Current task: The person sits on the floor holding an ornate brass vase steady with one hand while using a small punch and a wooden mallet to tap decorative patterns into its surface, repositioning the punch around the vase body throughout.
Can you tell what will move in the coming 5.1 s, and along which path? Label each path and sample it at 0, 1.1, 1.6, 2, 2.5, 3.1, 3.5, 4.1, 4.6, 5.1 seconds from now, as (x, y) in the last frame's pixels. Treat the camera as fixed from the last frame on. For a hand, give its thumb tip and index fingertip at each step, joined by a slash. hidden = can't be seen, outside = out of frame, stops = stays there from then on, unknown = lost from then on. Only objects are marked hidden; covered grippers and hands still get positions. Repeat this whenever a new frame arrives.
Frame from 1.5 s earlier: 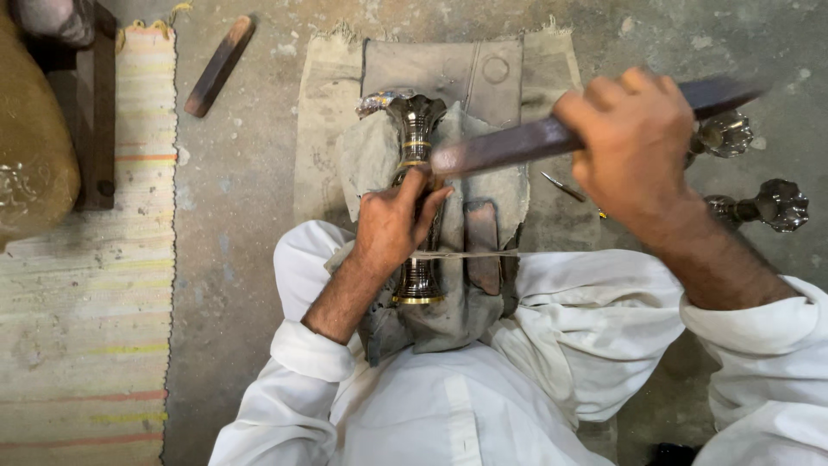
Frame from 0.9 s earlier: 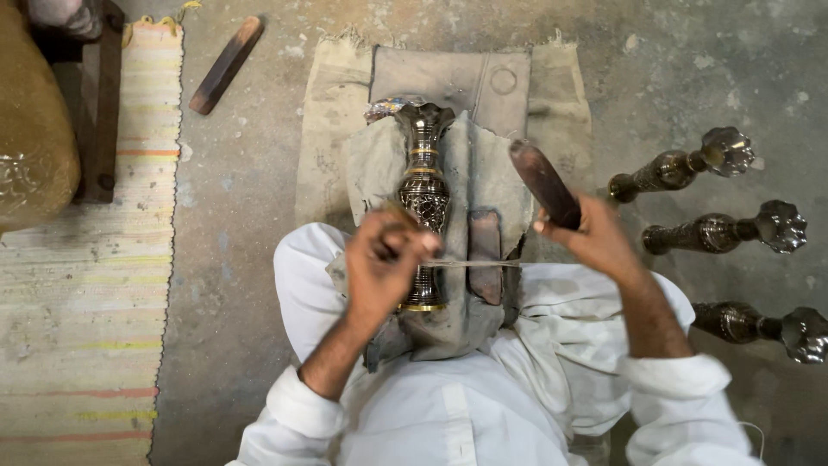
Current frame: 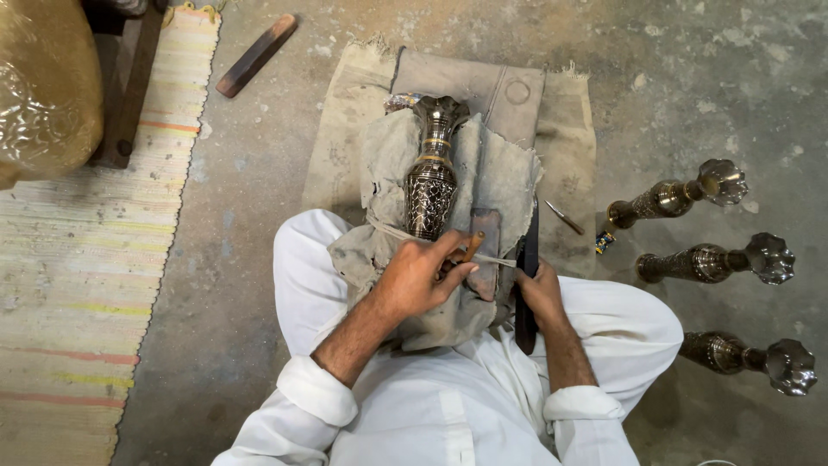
long dark wooden mallet stick: (527, 278) (535, 261) (541, 271) (536, 278) (530, 275) (551, 191) (572, 140) (573, 129) (596, 127) (571, 127)
small orange-brown punch: (470, 249) (465, 229) (474, 238) (470, 254) (402, 205) (423, 191) (430, 191) (432, 192) (439, 188) (440, 185)
left hand: (472, 268)/(466, 241) (468, 253)/(459, 227) (475, 259)/(466, 234) (470, 276)/(465, 250) (420, 225)/(412, 199) (440, 201)/(419, 175) (444, 199)/(424, 177) (448, 199)/(428, 181) stops
right hand: (505, 260)/(503, 255) (513, 257)/(517, 242) (520, 268)/(523, 251) (515, 269)/(518, 257) (508, 262)/(508, 253) (539, 202)/(554, 190) (561, 149)/(549, 128) (554, 130)/(553, 115) (587, 137)/(576, 118) (562, 127)/(556, 111)

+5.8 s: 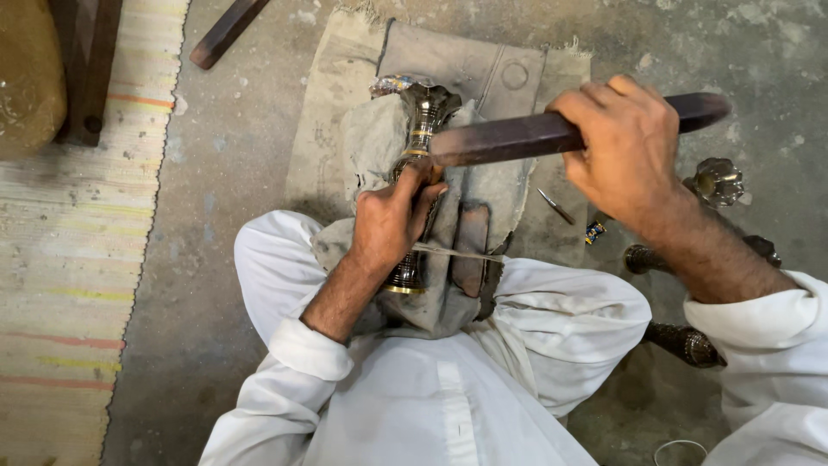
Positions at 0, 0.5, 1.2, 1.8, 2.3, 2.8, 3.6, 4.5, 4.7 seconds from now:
long dark wooden mallet stick: (580, 129) (566, 114) (582, 110) (572, 142) (566, 144) (563, 137) (570, 157) (570, 129) (552, 140)
right hand: (570, 134)/(564, 119) (559, 136)/(567, 114) (554, 131)/(575, 109) (568, 152)/(562, 130) (559, 150)/(563, 139) (555, 154)/(569, 134) (566, 170)/(565, 149) (555, 146)/(572, 128) (560, 153)/(565, 131)

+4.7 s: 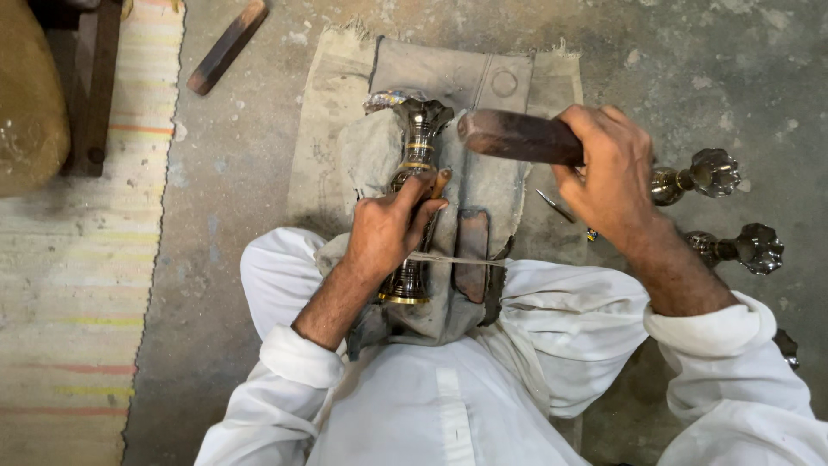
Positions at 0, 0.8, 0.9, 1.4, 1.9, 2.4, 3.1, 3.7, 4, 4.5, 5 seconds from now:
long dark wooden mallet stick: (546, 141) (528, 180) (522, 180) (548, 169) (551, 170) (592, 147) (576, 176) (558, 178) (620, 151) (558, 187) (562, 195)
small orange-brown punch: (439, 185) (420, 169) (440, 179) (449, 179) (455, 178) (458, 181) stops
left hand: (440, 203)/(428, 175) (425, 194)/(419, 157) (439, 203)/(439, 164) (449, 200)/(445, 171) (452, 202)/(451, 170) (453, 204)/(456, 172) (453, 208)/(455, 179) (448, 207)/(454, 175) (447, 207)/(451, 176) (449, 203)/(452, 172) (447, 209)/(454, 180)
right hand: (555, 153)/(559, 132) (519, 213)/(526, 196) (517, 217)/(528, 195) (558, 188)/(559, 156) (553, 189)/(564, 164) (555, 182)/(575, 160) (556, 196)/(579, 183) (562, 198)/(570, 173) (559, 176)/(576, 167) (558, 199)/(564, 178) (564, 207)/(567, 187)

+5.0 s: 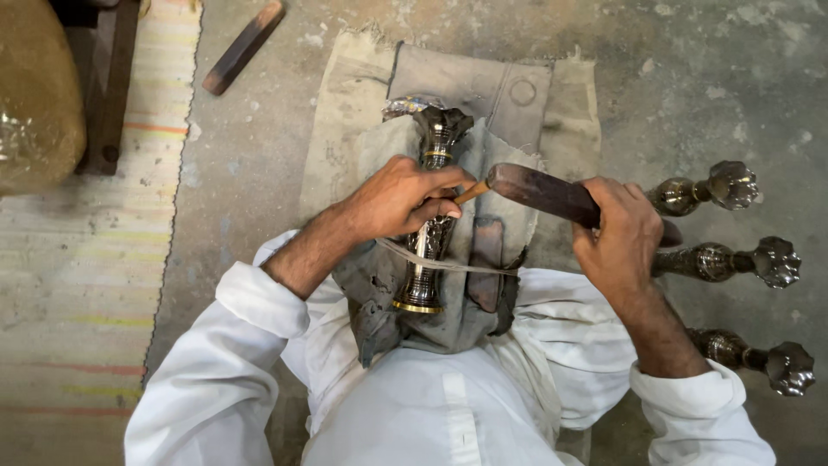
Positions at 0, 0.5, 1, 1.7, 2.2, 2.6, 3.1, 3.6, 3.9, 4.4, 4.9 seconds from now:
long dark wooden mallet stick: (576, 203) (577, 199) (642, 170) (580, 200) (593, 199) (596, 206) (573, 251) (552, 211) (550, 125) (530, 71) (508, 100)
small orange-brown punch: (470, 193) (473, 195) (468, 192) (471, 197) (474, 199) (475, 202) (417, 159) (435, 166) (425, 162) (428, 163) (432, 163)
left hand: (461, 216)/(468, 186) (464, 218)/(475, 188) (460, 213)/(467, 182) (466, 216)/(475, 185) (463, 218)/(480, 190) (462, 217)/(482, 191) (427, 182)/(419, 147) (445, 188)/(431, 151) (438, 181)/(419, 149) stops
right hand: (577, 215)/(581, 195) (584, 217)/(591, 192) (595, 187)/(618, 171) (586, 209)/(592, 187) (579, 209)/(601, 189) (597, 223)/(608, 193) (562, 241)/(550, 239) (533, 233)/(535, 213) (531, 152)/(552, 121) (534, 123)/(549, 80) (530, 130)/(519, 82)

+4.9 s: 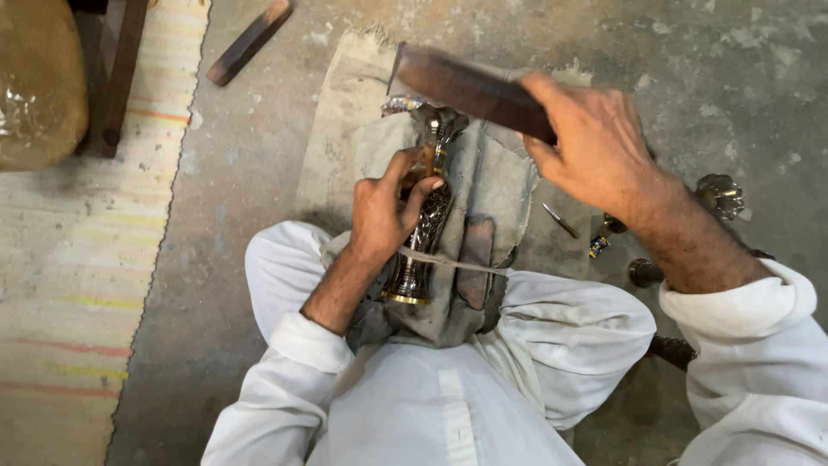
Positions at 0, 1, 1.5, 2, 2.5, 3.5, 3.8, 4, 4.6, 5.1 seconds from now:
long dark wooden mallet stick: (505, 104) (508, 131) (492, 120) (499, 93) (512, 103) (506, 247) (420, 313) (414, 331) (500, 272) (527, 220)
small orange-brown punch: (428, 162) (435, 164) (437, 164) (440, 165) (444, 167) (413, 241) (391, 233) (387, 229) (379, 186) (438, 168)
left hand: (437, 178)/(420, 147) (439, 182)/(427, 146) (440, 187)/(431, 151) (443, 186)/(438, 148) (445, 186)/(440, 151) (422, 256)/(415, 234) (411, 248)/(399, 229) (410, 244)/(398, 227) (394, 206)/(385, 178) (445, 190)/(438, 154)
right hand: (526, 134)/(516, 87) (512, 144)/(495, 109) (501, 140)/(499, 108) (497, 138)/(515, 105) (516, 143)/(535, 119) (470, 296)/(486, 259) (435, 323)/(441, 300) (426, 324)/(433, 306) (477, 292)/(484, 274) (509, 256)/(513, 240)

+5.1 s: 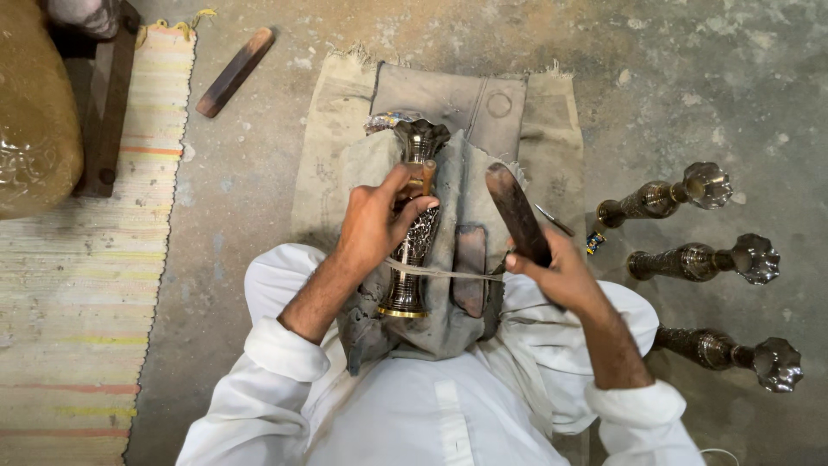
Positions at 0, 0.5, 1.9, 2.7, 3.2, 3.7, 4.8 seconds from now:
long dark wooden mallet stick: (521, 223) (532, 141) (547, 140) (554, 145) (553, 131) (595, 115) (558, 152)
small orange-brown punch: (427, 180) (428, 179) (436, 174) (439, 176) (443, 178) (446, 178) (455, 181)
left hand: (436, 200)/(426, 167) (434, 198)/(420, 167) (439, 195)/(425, 168) (440, 200)/(431, 166) (442, 201)/(435, 169) (446, 199)/(441, 165) (451, 206)/(449, 175)
right hand: (507, 260)/(510, 244) (545, 157)/(542, 139) (536, 148)/(547, 129) (552, 156)/(557, 135) (549, 151)/(562, 143) (549, 161)/(563, 148) (535, 189)/(555, 178)

